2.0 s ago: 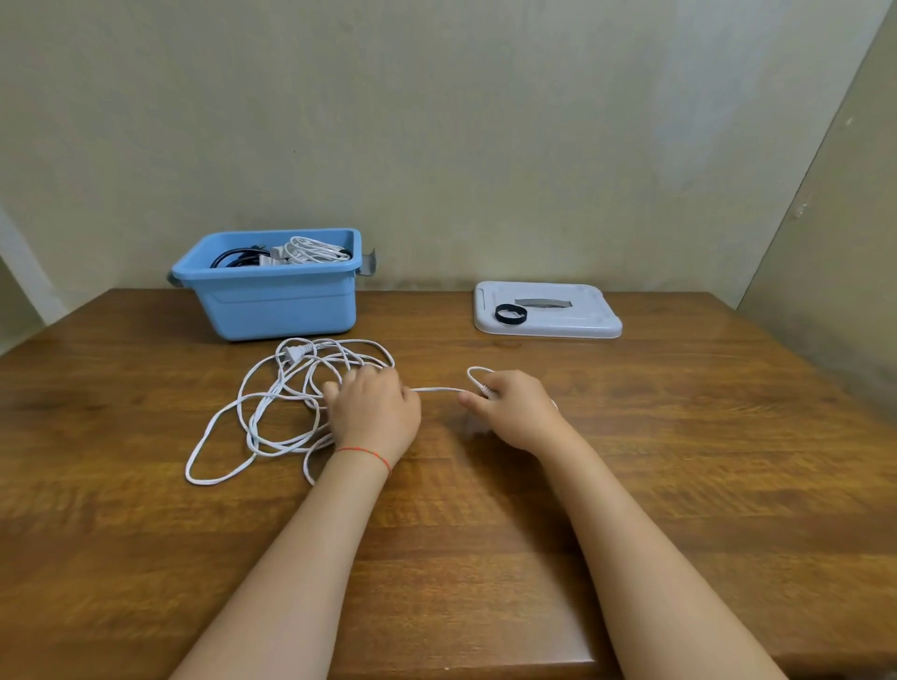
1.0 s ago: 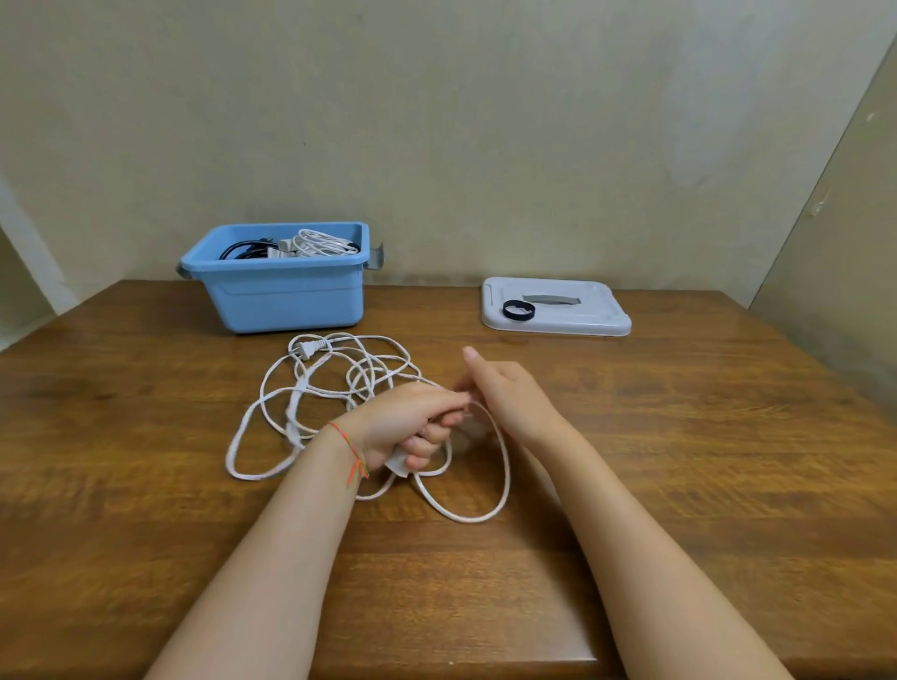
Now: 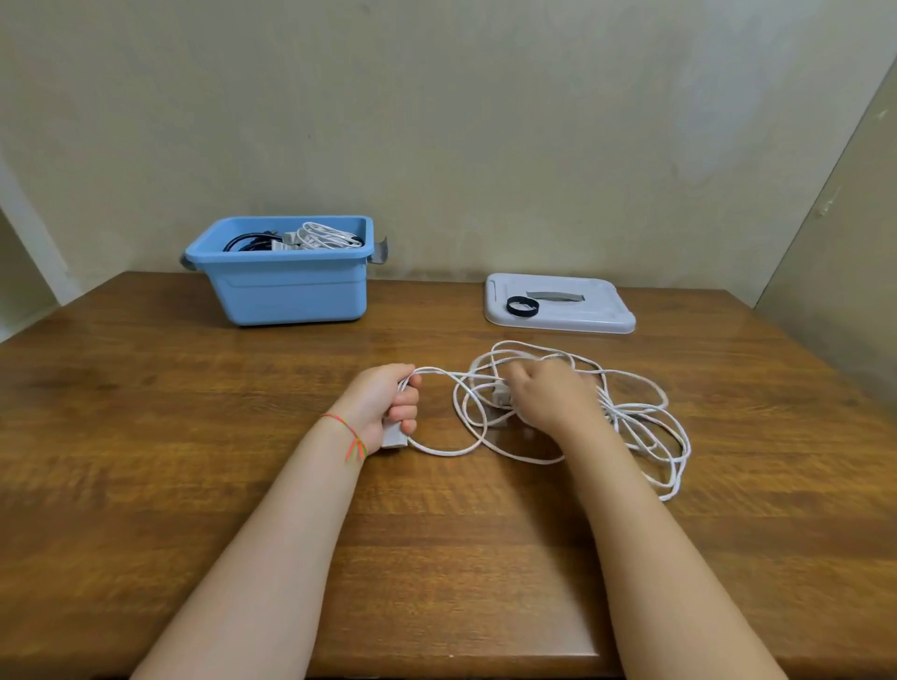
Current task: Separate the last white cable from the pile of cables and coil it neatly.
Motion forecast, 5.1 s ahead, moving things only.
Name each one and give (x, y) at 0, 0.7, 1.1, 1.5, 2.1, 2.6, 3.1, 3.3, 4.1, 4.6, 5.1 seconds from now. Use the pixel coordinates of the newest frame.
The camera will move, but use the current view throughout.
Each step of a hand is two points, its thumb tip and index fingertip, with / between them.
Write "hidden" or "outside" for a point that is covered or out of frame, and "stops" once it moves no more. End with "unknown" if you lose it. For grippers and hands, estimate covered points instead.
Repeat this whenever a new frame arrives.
long white power cable: (547, 411) (585, 406) (507, 403) (494, 417) (503, 425) (539, 385) (524, 420) (520, 422) (524, 431) (499, 433) (477, 425)
left hand: (410, 367)/(418, 382) (399, 362)/(395, 373) (366, 344)/(371, 348) (460, 341)/(457, 349) (458, 365)/(447, 396) (410, 329)/(412, 361) (436, 324)/(408, 372) (440, 338)/(428, 367) (480, 369)/(460, 391) (432, 320)/(407, 367) (453, 344)/(456, 372)
right hand: (517, 366)/(510, 389) (508, 363)/(511, 382) (514, 363)/(504, 373) (454, 375)/(449, 381) (480, 360)/(499, 384) (599, 361)/(591, 353) (460, 349)/(468, 343) (466, 345)/(469, 366) (471, 376)/(469, 362) (457, 373)/(473, 391) (467, 348)/(459, 364)

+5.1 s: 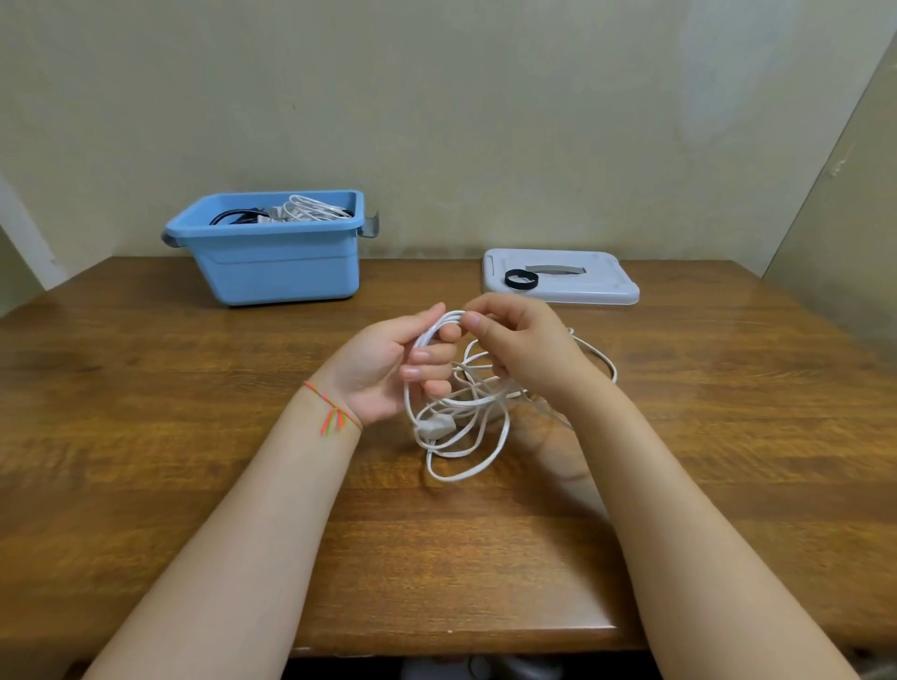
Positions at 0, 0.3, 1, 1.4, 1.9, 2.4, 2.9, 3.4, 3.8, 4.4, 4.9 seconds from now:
long white power cable: (474, 393) (476, 389) (501, 377) (506, 375) (487, 399) (480, 386) (477, 388) (473, 385) (480, 381) (475, 371) (474, 387)
left hand: (447, 308)/(450, 335) (419, 302)/(402, 324) (360, 288)/(368, 305) (447, 287)/(460, 306) (441, 310)/(437, 340) (420, 314)/(431, 333) (462, 335)/(451, 359) (457, 340)/(451, 355) (454, 352)/(439, 367) (434, 307)/(427, 330) (445, 311)/(437, 334)
right hand: (462, 313)/(453, 329) (471, 308)/(477, 351) (528, 308)/(524, 326) (477, 345)/(473, 334) (433, 361)/(458, 349) (455, 347)/(466, 342) (479, 332)/(476, 321) (478, 322)/(484, 332) (535, 277)/(518, 290) (546, 279)/(540, 284) (457, 344)/(465, 350)

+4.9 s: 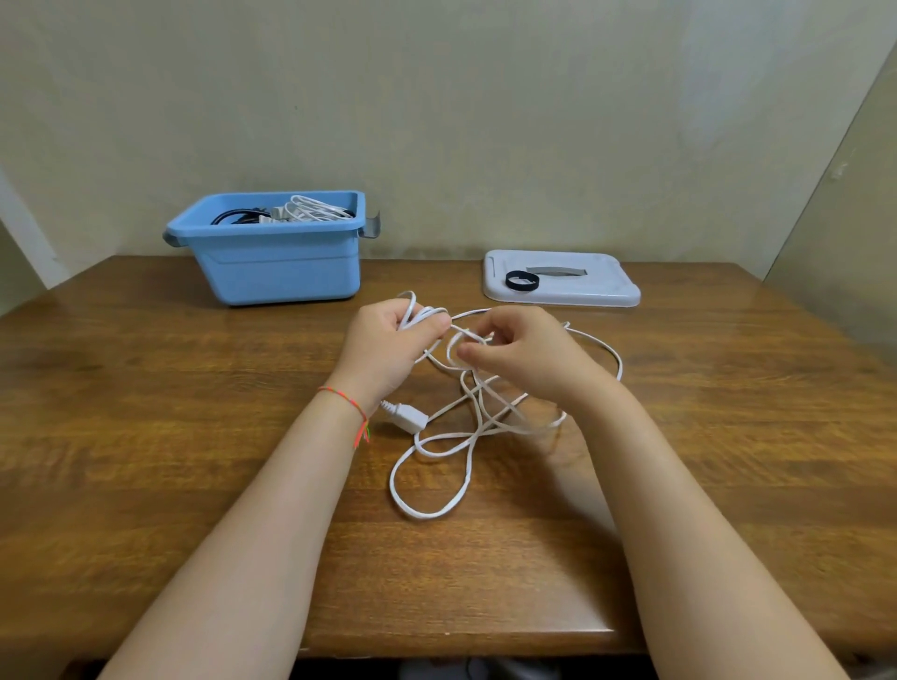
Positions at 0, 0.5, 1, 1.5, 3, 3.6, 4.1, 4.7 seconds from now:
left hand: (446, 312)/(438, 335) (419, 308)/(419, 328) (444, 317)/(401, 344) (428, 296)/(437, 313) (351, 288)/(345, 309) (390, 265)/(401, 303) (447, 310)/(443, 351) (433, 320)/(410, 353)
right hand: (458, 345)/(466, 351) (528, 306)/(515, 300) (499, 281)/(496, 315) (473, 304)/(461, 321) (473, 325)/(489, 352) (455, 379)/(457, 382) (448, 359)/(469, 362) (525, 333)/(523, 328)

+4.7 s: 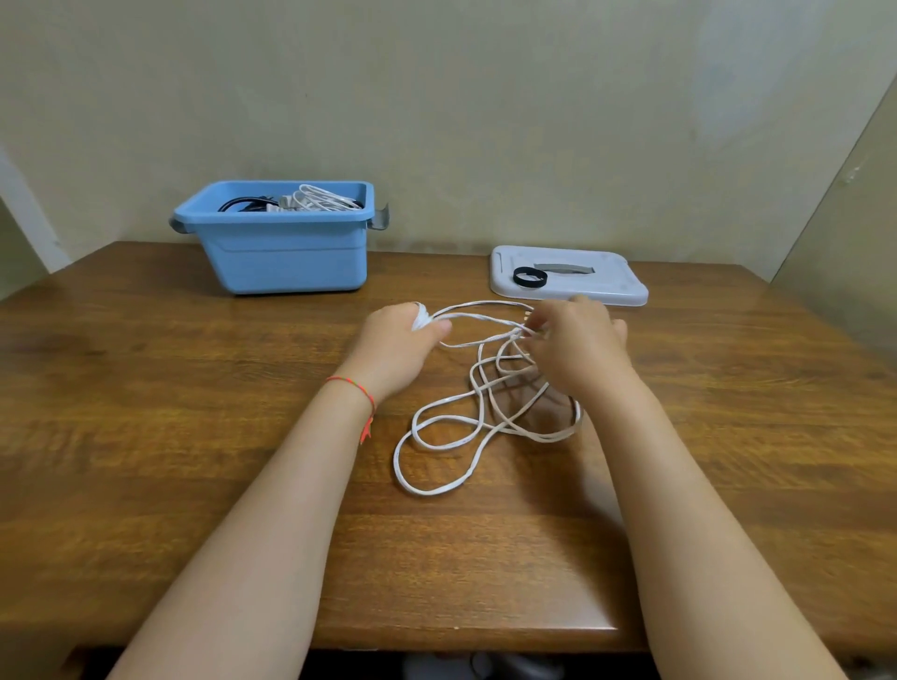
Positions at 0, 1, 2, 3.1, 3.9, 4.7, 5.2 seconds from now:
long white power cable: (486, 376) (480, 368) (484, 397) (476, 369) (473, 393) (462, 344) (457, 349)
left hand: (443, 314)/(419, 346) (345, 286)/(338, 312) (451, 300)/(447, 334) (443, 271)/(424, 323) (446, 284)/(450, 317) (389, 288)/(387, 310) (375, 288)/(381, 308)
right hand: (535, 330)/(532, 324) (512, 312)/(519, 319) (438, 371)/(436, 380) (524, 310)/(522, 318) (461, 380)/(429, 385) (558, 288)/(570, 336) (537, 321)/(544, 323)

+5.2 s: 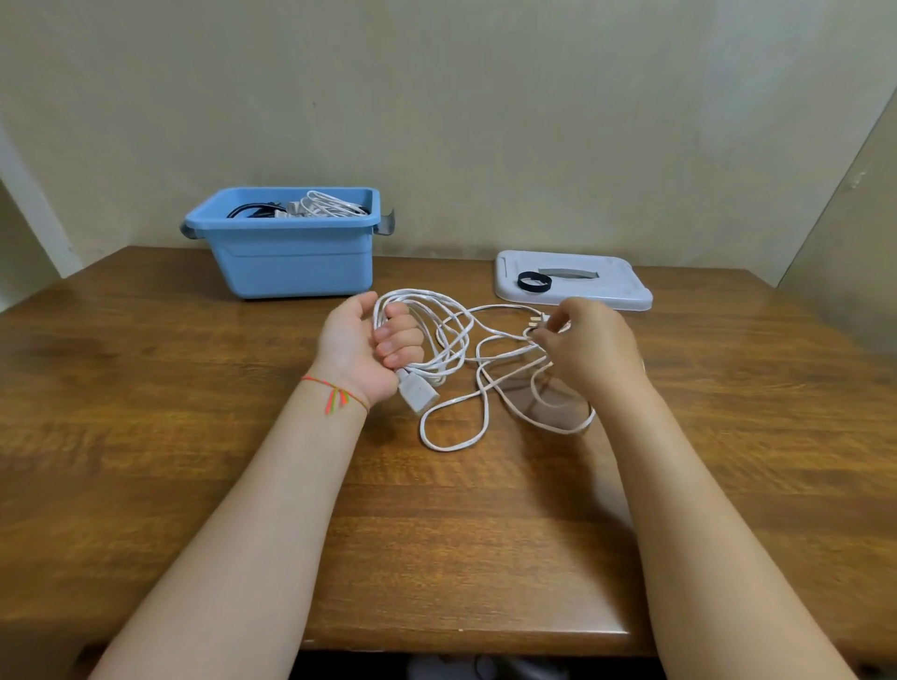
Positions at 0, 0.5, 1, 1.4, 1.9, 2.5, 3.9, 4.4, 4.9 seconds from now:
long white power cable: (462, 353) (462, 350) (481, 377) (487, 376) (472, 356) (468, 358) (482, 383) (484, 376) (490, 375)
left hand: (381, 292)/(388, 313) (389, 254)/(413, 293) (450, 284)/(446, 331) (471, 302)/(472, 352) (419, 279)/(417, 313) (325, 270)/(356, 299) (473, 302)/(478, 349) (482, 316)/(484, 343) (490, 311)/(506, 347)
right hand: (542, 326)/(548, 327) (447, 371)/(436, 368) (451, 359)/(455, 381) (470, 300)/(506, 328) (496, 304)/(501, 326) (506, 344)/(513, 348) (474, 313)/(486, 326) (491, 289)/(495, 305) (500, 269)/(503, 335)

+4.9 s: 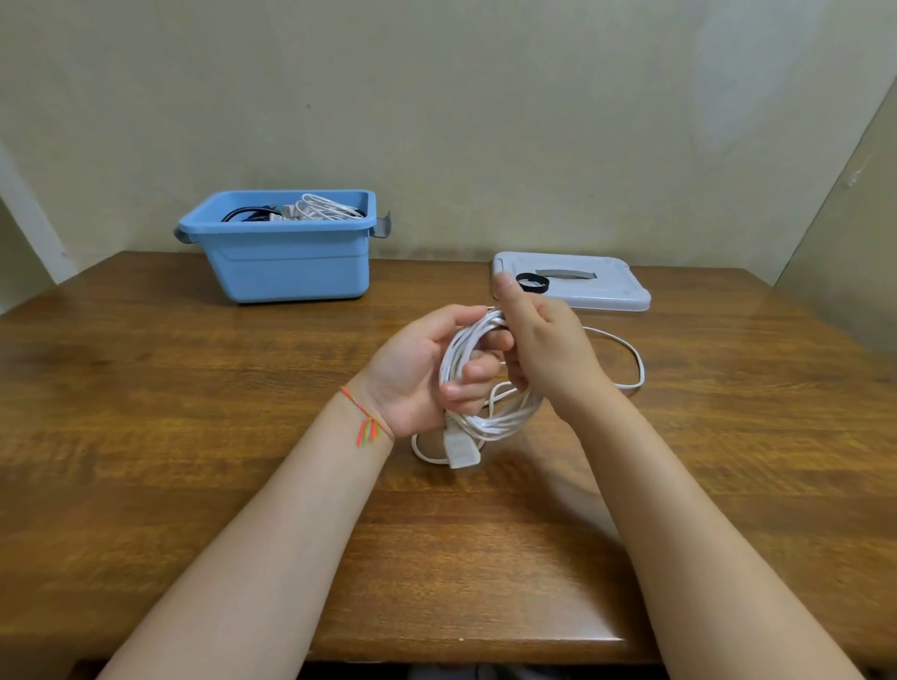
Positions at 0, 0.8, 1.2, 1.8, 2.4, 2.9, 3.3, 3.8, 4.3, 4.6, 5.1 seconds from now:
long white power cable: (488, 379) (439, 353) (436, 354) (460, 376) (459, 345) (420, 343) (439, 349) (432, 357) (456, 353) (467, 365) (491, 386)
left hand: (487, 314)/(503, 350) (340, 305)/(352, 315) (384, 265)/(408, 302) (468, 304)/(466, 346) (397, 266)/(392, 311) (341, 294)/(354, 320) (396, 267)/(411, 307) (413, 264)/(421, 306) (457, 278)/(453, 347) (477, 306)/(457, 358) (493, 313)/(445, 358)
right hand: (496, 271)/(501, 338) (520, 330)/(517, 333) (459, 384)/(435, 391) (466, 332)/(481, 324) (496, 324)/(498, 346) (512, 331)/(511, 341) (456, 397)/(449, 403) (424, 413)/(411, 399) (480, 311)/(475, 325) (522, 282)/(520, 300) (513, 315)/(528, 357)

